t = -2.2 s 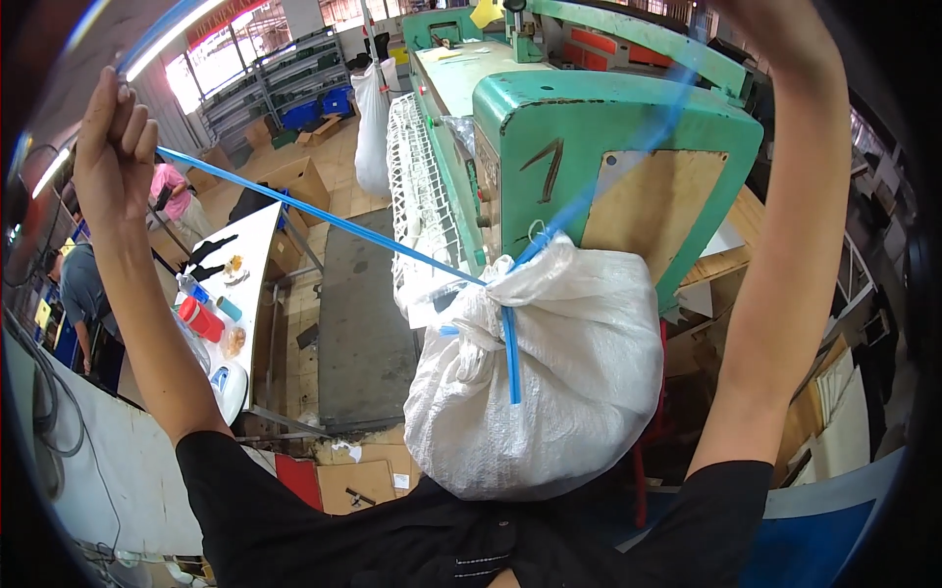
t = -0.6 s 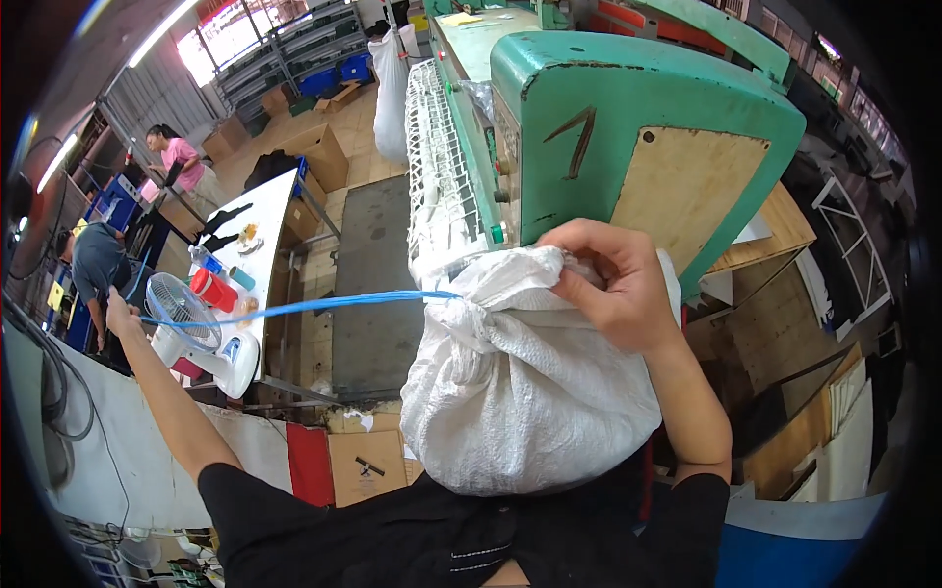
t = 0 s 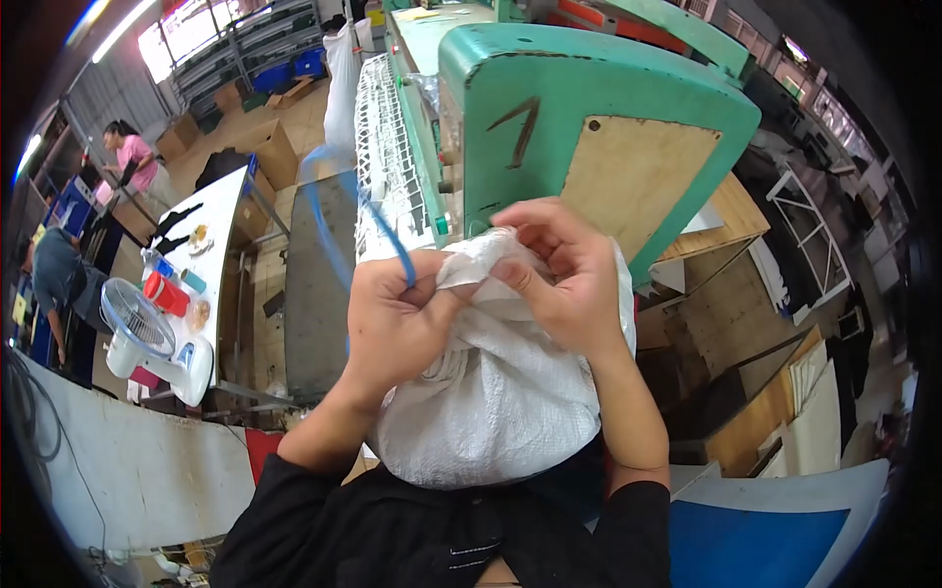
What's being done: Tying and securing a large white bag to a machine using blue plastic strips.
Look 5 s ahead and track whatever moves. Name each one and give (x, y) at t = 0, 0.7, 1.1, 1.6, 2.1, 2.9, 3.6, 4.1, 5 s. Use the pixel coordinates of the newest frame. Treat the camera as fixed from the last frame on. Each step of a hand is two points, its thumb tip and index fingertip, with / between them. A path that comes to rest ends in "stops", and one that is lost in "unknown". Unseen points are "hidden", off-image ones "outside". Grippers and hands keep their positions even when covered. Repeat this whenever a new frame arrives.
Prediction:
large white woven sack: (497, 375) (517, 376) (518, 375) (517, 362) (511, 360) (499, 324) (510, 331) (517, 364) (513, 357)
blue plastic strip: (375, 220) (372, 263) (376, 283) (383, 283) (388, 265) (375, 334) (372, 298) (500, 477) (517, 483)
left hand: (484, 281)/(477, 260) (483, 292)/(499, 277) (500, 311)/(517, 309) (489, 296)/(517, 292) (480, 291)/(506, 297) (495, 380)/(519, 367) (483, 361)/(461, 243) (519, 345)/(527, 329) (491, 318)/(513, 290)
right hand: (493, 260)/(500, 230) (502, 258)/(516, 245) (510, 266)/(517, 254) (516, 245)/(522, 234) (507, 238)/(509, 229) (540, 384)/(535, 369) (556, 349)/(540, 324) (527, 294)/(519, 282) (550, 318)/(546, 293)

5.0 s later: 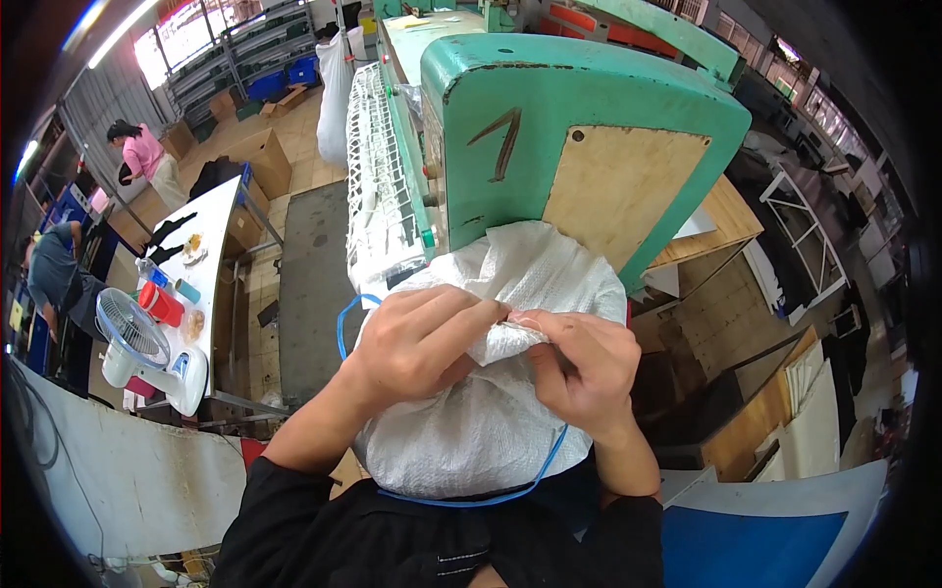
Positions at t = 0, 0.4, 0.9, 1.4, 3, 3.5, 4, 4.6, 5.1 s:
large white woven sack: (493, 375) (490, 361) (485, 353) (483, 357) hidden hidden (444, 391) (420, 374) (470, 369)
blue plastic strip: (500, 498) (505, 490) (513, 481) (534, 469) (164, 265) (204, 312) (218, 327) (380, 327) (450, 354)
left hand: (471, 335)/(491, 308) (488, 343)/(468, 338) (485, 323)/(492, 295) (499, 327)/(481, 312) unknown
right hand: (529, 334)/(523, 310) (523, 348)/(520, 332) (518, 342)/(512, 309) (530, 329)/(528, 303) (357, 312)/(347, 299) (249, 435)/(233, 279) (395, 429)/(378, 392) (423, 417)/(418, 386) (545, 469)/(571, 328)

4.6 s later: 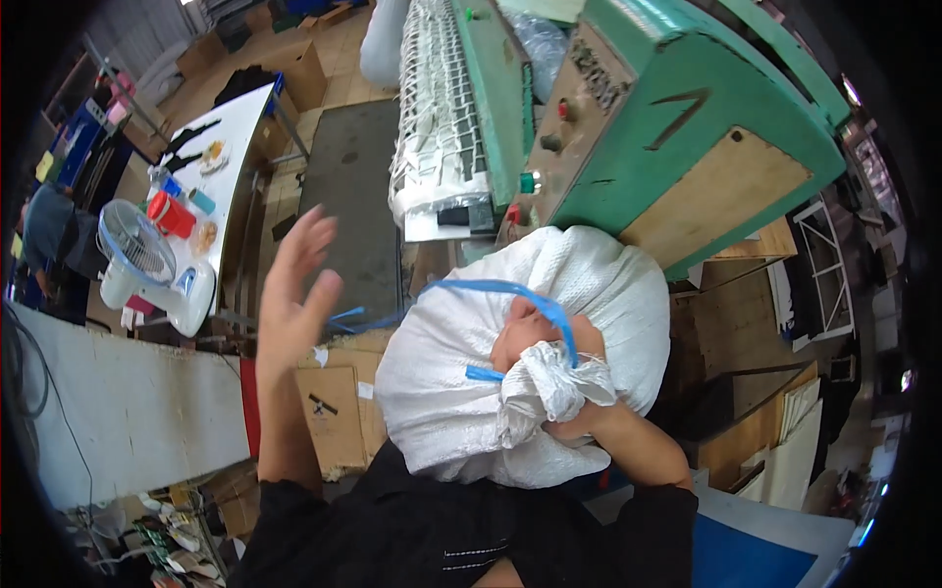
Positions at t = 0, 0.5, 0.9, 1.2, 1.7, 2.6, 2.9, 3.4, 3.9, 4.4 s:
large white woven sack: (523, 353) (548, 343) (540, 343) (529, 342) (513, 348) (516, 361) (508, 349) (515, 355) stops
blue plastic strip: (478, 285) (543, 326) (511, 279) (431, 295) (469, 456) (446, 322) (432, 319) (361, 347) (455, 345) (452, 344)
left hand: (342, 278)/(315, 212) (523, 389)/(530, 338) (535, 396)/(550, 345) (409, 294)/(411, 282) (463, 537)/(462, 520) (402, 308)/(401, 305) (365, 321)/(344, 328) (257, 344)/(248, 327) (419, 358)/(422, 343) (434, 363)/(446, 342)
right hand: (518, 404)/(517, 367) (644, 477)/(698, 335) (490, 406)/(552, 261) (527, 369)/(549, 349) (470, 353)/(491, 339) (523, 447)/(513, 375) (488, 392)/(520, 346) (502, 369)/(544, 304) (510, 353)/(549, 306) (509, 361)/(551, 314)

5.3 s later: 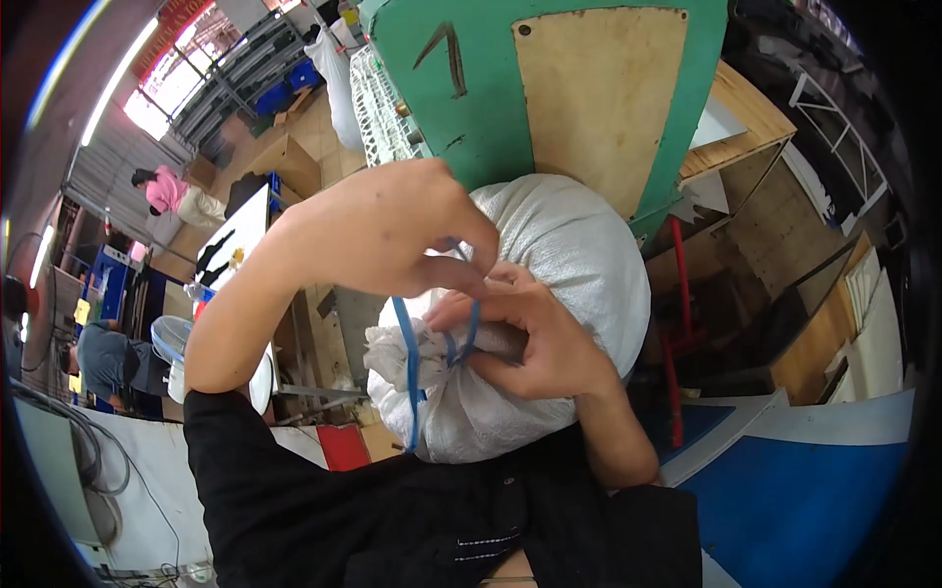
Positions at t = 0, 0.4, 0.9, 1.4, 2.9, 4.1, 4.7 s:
large white woven sack: (515, 320) (503, 314) (503, 314) (503, 314) (490, 305) (494, 295) (476, 301)
blue plastic strip: (409, 345) (382, 259) (367, 348) (421, 373) (463, 346) (521, 322) (503, 325)
left hand: (469, 295)/(483, 268) (327, 293)/(332, 284) (352, 390)/(358, 379) (425, 413)/(431, 397) (459, 373)/(446, 344) (459, 312)/(449, 258) (419, 237)/(404, 262)
right hand: (473, 367)/(446, 326) (474, 298)/(477, 296) (505, 339)/(486, 324) (475, 373)/(474, 356) (529, 334)/(547, 310) (689, 262)/(714, 248) (565, 313)/(586, 353)

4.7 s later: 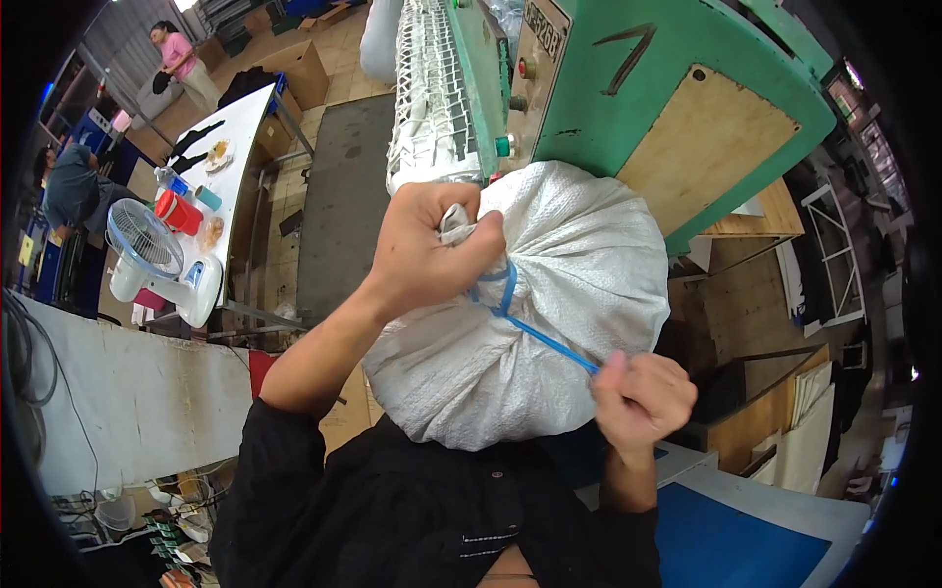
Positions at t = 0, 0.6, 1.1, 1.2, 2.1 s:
large white woven sack: (523, 306) (527, 311) (534, 270) stops
blue plastic strip: (552, 344) (583, 337) (615, 311) (632, 320) (554, 234)
left hand: (502, 222)/(468, 240) (527, 247)/(457, 268) (521, 260)/(476, 196) (527, 405)/(536, 288) (566, 188)/(565, 189)
right hand: (616, 353)/(623, 395) (669, 305)/(690, 326) (726, 319)/(760, 329) (760, 376)/(789, 337) (511, 386)/(526, 341)

